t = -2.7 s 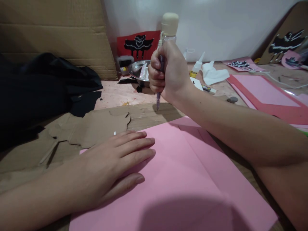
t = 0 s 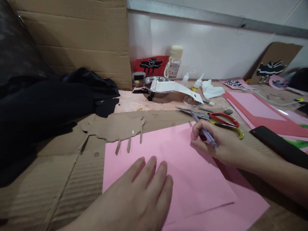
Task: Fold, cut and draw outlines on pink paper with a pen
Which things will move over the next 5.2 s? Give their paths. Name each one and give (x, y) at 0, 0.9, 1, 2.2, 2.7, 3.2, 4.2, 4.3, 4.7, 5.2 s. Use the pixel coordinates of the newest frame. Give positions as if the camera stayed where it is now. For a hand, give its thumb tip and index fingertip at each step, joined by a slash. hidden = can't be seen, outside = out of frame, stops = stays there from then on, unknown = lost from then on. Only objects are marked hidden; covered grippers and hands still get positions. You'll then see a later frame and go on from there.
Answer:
purple pen: (204, 130) (208, 148) (209, 151) (202, 153) (200, 152) (196, 144) (185, 125) (187, 122) (195, 127) (191, 128)
smaller pink paper sheet: (180, 176) (184, 182) (182, 185) (162, 185) stops
left hand: (163, 199)/(169, 179) (181, 229)/(178, 180) (174, 196)/(172, 173) (134, 131)/(129, 138) unknown

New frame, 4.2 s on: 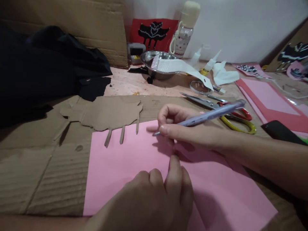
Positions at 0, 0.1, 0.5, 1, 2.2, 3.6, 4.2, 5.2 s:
purple pen: (202, 118) (204, 114) (215, 122) (207, 122) (205, 122) (225, 122) (219, 128) (244, 95)
small gray eraser: (242, 102) (242, 102) (242, 102) (242, 102) (242, 102) (242, 102) (242, 102) (202, 118)
left hand: (167, 191)/(178, 170) (167, 190)/(179, 170) (172, 193)/(178, 169) (169, 193)/(174, 174) (170, 194)/(176, 172) (171, 195)/(179, 170) (165, 190)/(173, 173) (179, 183)/(178, 172)
right hand: (151, 130)/(165, 127) (157, 119)/(170, 118) (157, 132)/(181, 126) (152, 131)/(176, 129) (155, 131)/(172, 131) (171, 126)/(186, 126) (165, 137)/(185, 134) (242, 103)/(241, 104)

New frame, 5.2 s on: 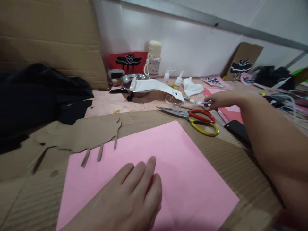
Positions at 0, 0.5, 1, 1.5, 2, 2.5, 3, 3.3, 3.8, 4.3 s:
purple pen: (206, 103) (143, 135) (142, 141) (133, 146) (139, 143) (140, 147) (142, 144) (145, 143) (140, 143) (142, 126)
small gray eraser: (152, 136) (138, 144) (136, 149) hidden hidden hidden hidden hidden hidden hidden
left hand: (154, 190)/(156, 180) (166, 212)/(157, 177) (163, 207)/(156, 176) (163, 206)/(156, 174) (158, 202)/(155, 178) (157, 203)/(155, 177) (158, 201)/(156, 176) (163, 206)/(156, 176) (157, 204)/(156, 177) (164, 209)/(157, 178)
right hand: (206, 109)/(206, 110) (141, 140)/(140, 140) (137, 147)/(137, 148) (136, 148)/(134, 150) (141, 147)/(141, 151) (140, 149)/(138, 151) (143, 146)/(142, 149) (145, 147)/(145, 150) (142, 143)/(141, 145) (144, 129)/(141, 128)

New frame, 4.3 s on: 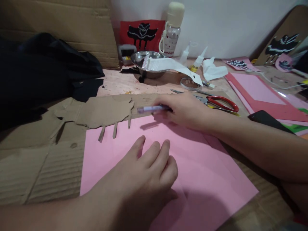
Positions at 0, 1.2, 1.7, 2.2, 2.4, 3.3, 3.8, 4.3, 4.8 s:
purple pen: (156, 108) (191, 86) (211, 114) (195, 115) (195, 114) (194, 113) (194, 114) stops
left hand: (176, 189)/(170, 161) (168, 179)/(170, 158) (166, 178)/(176, 156) (164, 181)/(167, 161) (159, 179)/(164, 162) (155, 179)/(163, 160) (156, 180)/(162, 162) (159, 178)/(165, 159) (157, 177)/(164, 160)
right hand: (158, 112)/(155, 111) (171, 74)/(164, 91) (156, 125)/(164, 126) (150, 123)/(164, 125) (149, 124)/(163, 124) (144, 126)/(163, 121) (149, 125)/(162, 123) (143, 127)/(163, 124) (144, 125)/(161, 124)

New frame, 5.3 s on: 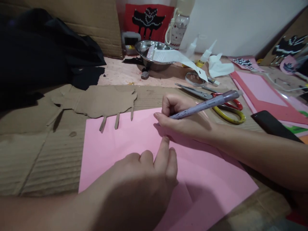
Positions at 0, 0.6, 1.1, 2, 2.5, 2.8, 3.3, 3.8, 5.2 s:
purple pen: (200, 108) (204, 105) (206, 105) (213, 112) (208, 112) (209, 112) (208, 111) (208, 113) (218, 107)
left hand: (156, 171)/(165, 157) (157, 175)/(167, 154) (157, 176)/(167, 153) (156, 174)/(164, 156) (157, 173)/(161, 162) (154, 174)/(162, 161) (154, 172)/(163, 157) (153, 176)/(162, 159) (155, 175)/(164, 155)
right hand: (151, 117)/(167, 117) (158, 118)/(172, 116) (161, 117)/(175, 117) (164, 117)/(179, 120) (161, 119)/(177, 121) (163, 118)/(177, 121) (163, 117)/(177, 120) (163, 118)/(177, 120) (172, 113)/(186, 117)

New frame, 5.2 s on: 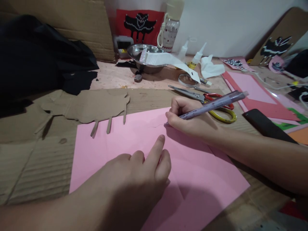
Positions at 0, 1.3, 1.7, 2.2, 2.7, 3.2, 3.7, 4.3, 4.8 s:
purple pen: (207, 108) (203, 107) (203, 106) (206, 100) (185, 107) (189, 109) (186, 110) (185, 112) (211, 109)
left hand: (149, 178)/(159, 157) (145, 185)/(162, 160) (148, 183)/(161, 160) (151, 183)/(161, 161) (155, 182)/(161, 162) (153, 180)/(159, 164) (156, 177)/(160, 163) (154, 178)/(159, 167) (152, 181)/(162, 160)
right hand: (165, 115)/(177, 118) (164, 114)/(178, 117) (164, 115)/(177, 118) (164, 106)/(177, 112) (143, 117)/(161, 116) (143, 121)/(160, 119) (144, 120)/(159, 120) (139, 127)/(159, 123) (164, 118)/(178, 116)

